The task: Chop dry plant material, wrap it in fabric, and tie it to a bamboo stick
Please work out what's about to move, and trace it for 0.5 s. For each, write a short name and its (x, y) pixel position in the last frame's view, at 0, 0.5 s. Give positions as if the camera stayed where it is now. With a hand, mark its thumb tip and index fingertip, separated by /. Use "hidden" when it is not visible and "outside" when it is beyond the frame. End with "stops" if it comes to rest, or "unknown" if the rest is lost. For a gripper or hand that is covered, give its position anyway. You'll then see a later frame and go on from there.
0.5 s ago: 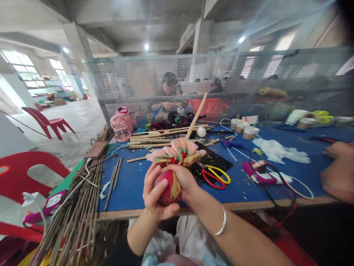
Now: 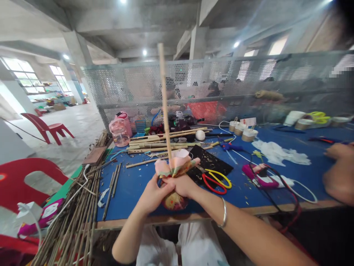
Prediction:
left hand: (174, 182)/(169, 170) (163, 162)/(168, 160)

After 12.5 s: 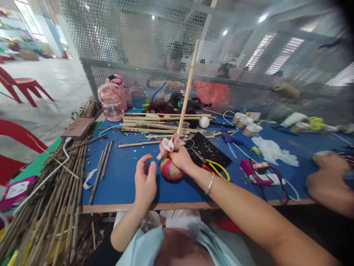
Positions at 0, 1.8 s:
left hand: (156, 165)/(154, 158) (181, 175)/(183, 167)

